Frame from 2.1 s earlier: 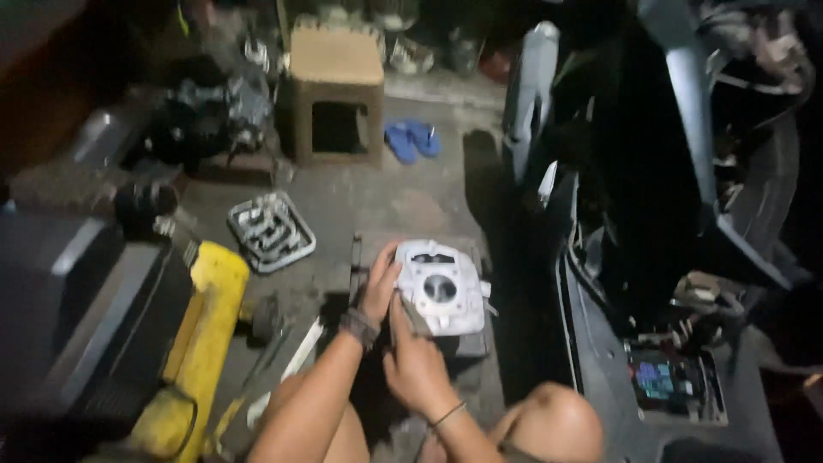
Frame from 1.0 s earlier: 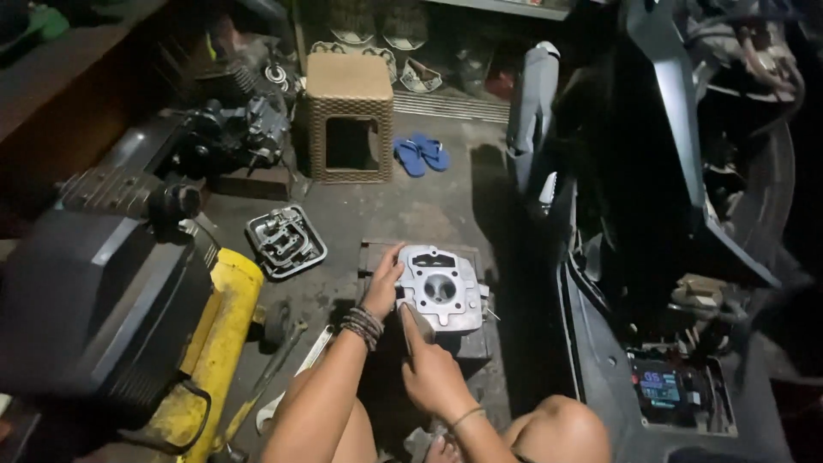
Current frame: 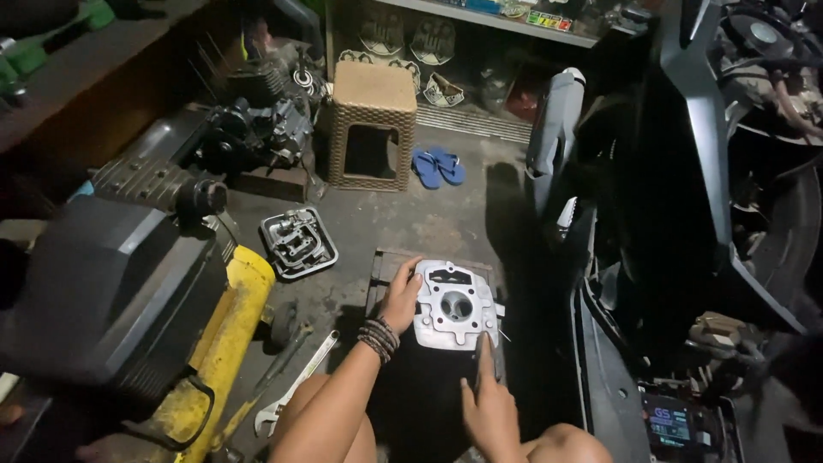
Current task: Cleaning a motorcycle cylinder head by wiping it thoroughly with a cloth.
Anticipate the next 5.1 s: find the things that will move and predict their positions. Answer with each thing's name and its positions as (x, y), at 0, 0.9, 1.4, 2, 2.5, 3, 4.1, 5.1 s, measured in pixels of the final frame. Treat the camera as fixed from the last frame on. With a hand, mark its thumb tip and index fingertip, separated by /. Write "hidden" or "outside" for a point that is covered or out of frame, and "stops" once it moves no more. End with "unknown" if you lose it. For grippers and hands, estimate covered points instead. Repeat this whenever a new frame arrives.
grey-brown cloth: (480, 360) (486, 371) (490, 323) (490, 308) (483, 308) (499, 304) (486, 288) (475, 288)
left hand: (417, 280)/(422, 259) (416, 280)/(420, 261) (419, 272)/(423, 254) (441, 288)/(432, 258) (441, 284)/(431, 260) stops
right hand: (470, 391)/(489, 335) (478, 381)/(493, 347) (478, 359)/(485, 310) (502, 340)/(483, 287) (493, 317)/(482, 287) (511, 290)/(503, 275) (486, 293)/(491, 284) (477, 293)/(483, 280)

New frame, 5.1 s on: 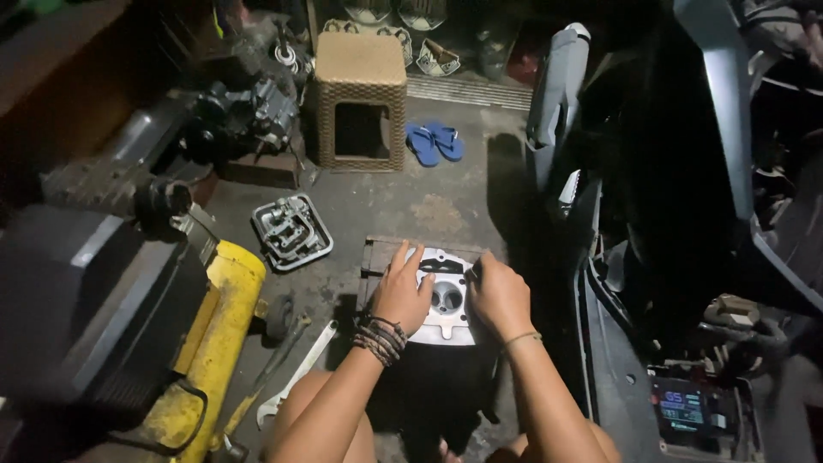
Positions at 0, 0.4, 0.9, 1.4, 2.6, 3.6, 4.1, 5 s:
grey-brown cloth: (473, 280) (472, 284) (475, 312) (479, 368) (418, 269) (417, 268) (419, 277) (433, 286)
left hand: (431, 276)/(420, 249) (431, 283)/(422, 253) (433, 283)/(425, 256) (427, 280)/(418, 245) (405, 246)/(421, 242) (389, 240)/(419, 240) (384, 255)/(420, 251) (380, 244)/(424, 242)
right hand: (476, 286)/(482, 272) (473, 289)/(481, 272) (476, 323)/(480, 307) (506, 335)/(491, 341) (381, 307)/(405, 280) (384, 307)/(402, 274) (386, 302)/(405, 282) (387, 318)/(411, 299)

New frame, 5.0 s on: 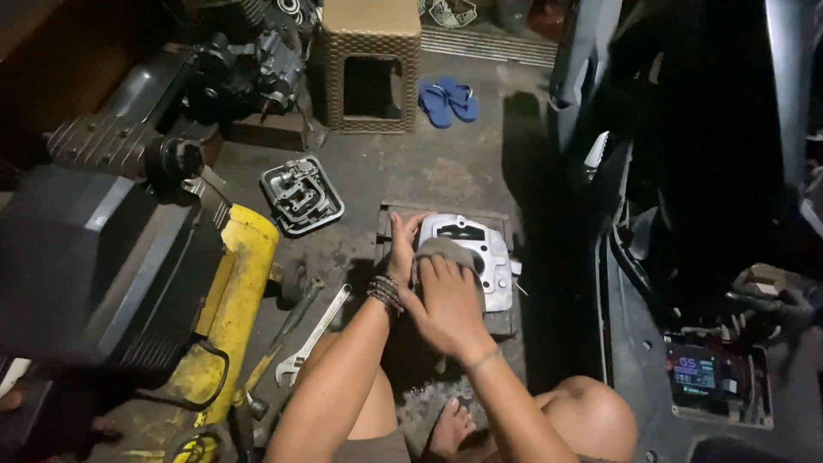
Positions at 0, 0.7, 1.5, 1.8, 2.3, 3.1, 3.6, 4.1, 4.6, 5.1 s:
grey-brown cloth: (445, 257) (433, 235) (467, 234) (447, 247) (465, 262) (444, 252) (451, 238) (444, 251) (438, 259) (443, 270)
right hand: (398, 290)/(421, 269) (393, 256)/(415, 250) (424, 251)/(448, 243) (406, 282)/(430, 266) (421, 295)/(449, 280) (408, 289)/(434, 264) (418, 266)/(441, 249) (409, 291)/(431, 263) (399, 293)/(421, 263) (402, 307)/(424, 276)

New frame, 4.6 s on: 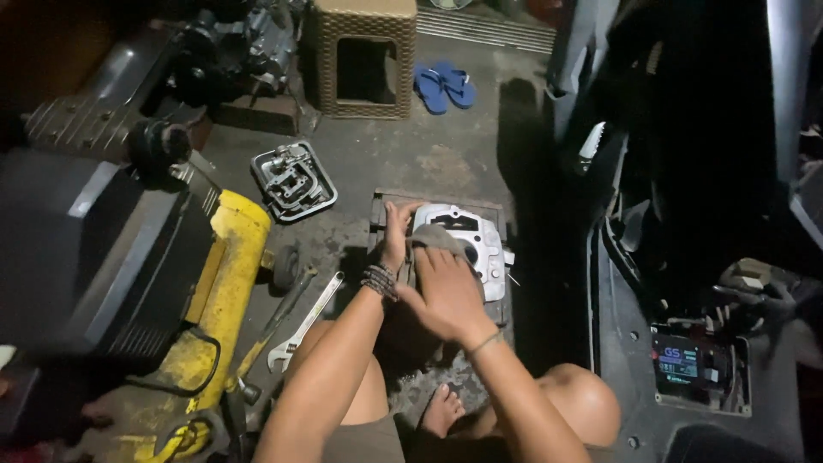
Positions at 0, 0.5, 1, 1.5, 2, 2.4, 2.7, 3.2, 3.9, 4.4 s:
grey-brown cloth: (433, 246) (439, 257) (434, 258) (436, 249) (426, 220) (434, 230) (431, 245) (446, 229) (457, 245) (456, 248)
left hand: (385, 198)/(426, 197) (382, 194)/(425, 194) (381, 197)/(421, 198) (386, 196)/(424, 200) (381, 198)/(422, 196) (383, 198)/(428, 198) (379, 199)/(427, 199) (380, 193)/(420, 195) (418, 203)/(432, 197) (427, 215)/(426, 204)
right hand: (393, 281)/(416, 250) (396, 295)/(419, 263) (393, 299)/(418, 266) (395, 289)/(421, 259) (382, 259)/(406, 231) (395, 268)/(417, 242) (383, 278)/(411, 251) (402, 240)/(433, 234) (443, 252)/(471, 251) (442, 264)/(471, 257)

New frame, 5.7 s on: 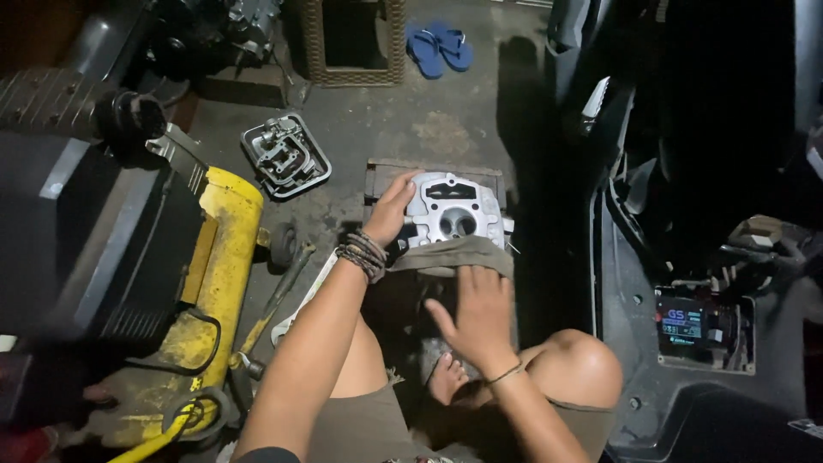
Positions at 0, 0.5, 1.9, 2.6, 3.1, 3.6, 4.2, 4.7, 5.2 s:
grey-brown cloth: (457, 257) (433, 254) (426, 254) (423, 222) (439, 199) (427, 196) (437, 235) (448, 253) (464, 251)
left hand: (412, 183)/(421, 171) (412, 181)/(418, 168) (395, 177)/(409, 169) (403, 183)/(415, 174) (399, 185)/(410, 178) (394, 179)/(402, 179) (426, 203)/(421, 176) (428, 208)/(416, 172) (422, 263)/(419, 255)
right hand: (424, 306)/(456, 270) (392, 305)/(416, 263) (384, 302)/(412, 262) (380, 254)/(406, 234) (405, 223)/(433, 208) (389, 226)/(422, 208) (431, 244)/(461, 217) (433, 296)/(471, 256) (432, 302)/(462, 254)

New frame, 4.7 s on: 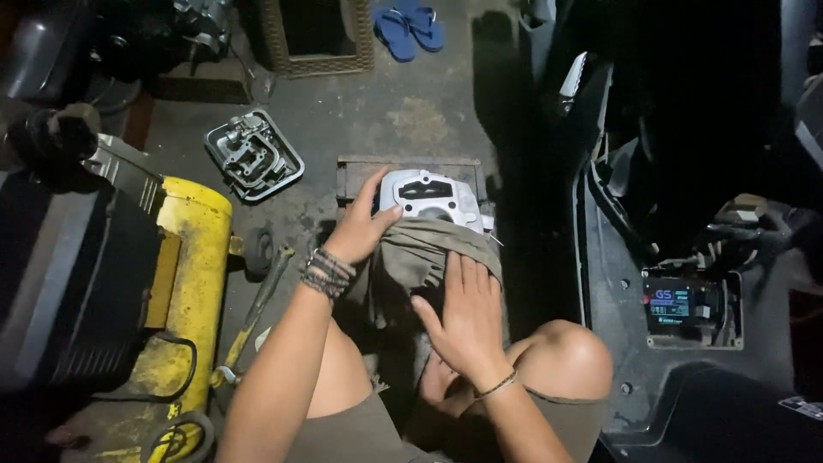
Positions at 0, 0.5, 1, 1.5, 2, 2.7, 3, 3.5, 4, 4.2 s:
grey-brown cloth: (428, 253) (445, 249) (451, 276) (411, 269) (489, 242) (480, 228) (467, 203) (477, 236) (475, 239) (475, 254)
left hand: (404, 206)/(389, 168) (400, 268)/(396, 259) (387, 233)/(371, 202) (385, 196)/(388, 183) (392, 193)/(387, 182) (386, 190)/(381, 180) stops
right hand: (414, 300)/(453, 254) (414, 306)/(443, 253) (440, 326)/(440, 283) (386, 326)/(402, 290) (444, 278)/(469, 259) (436, 260)/(455, 246) (433, 230)/(448, 219) (445, 276)/(460, 257) (443, 277)/(458, 261) (443, 292)/(459, 276)

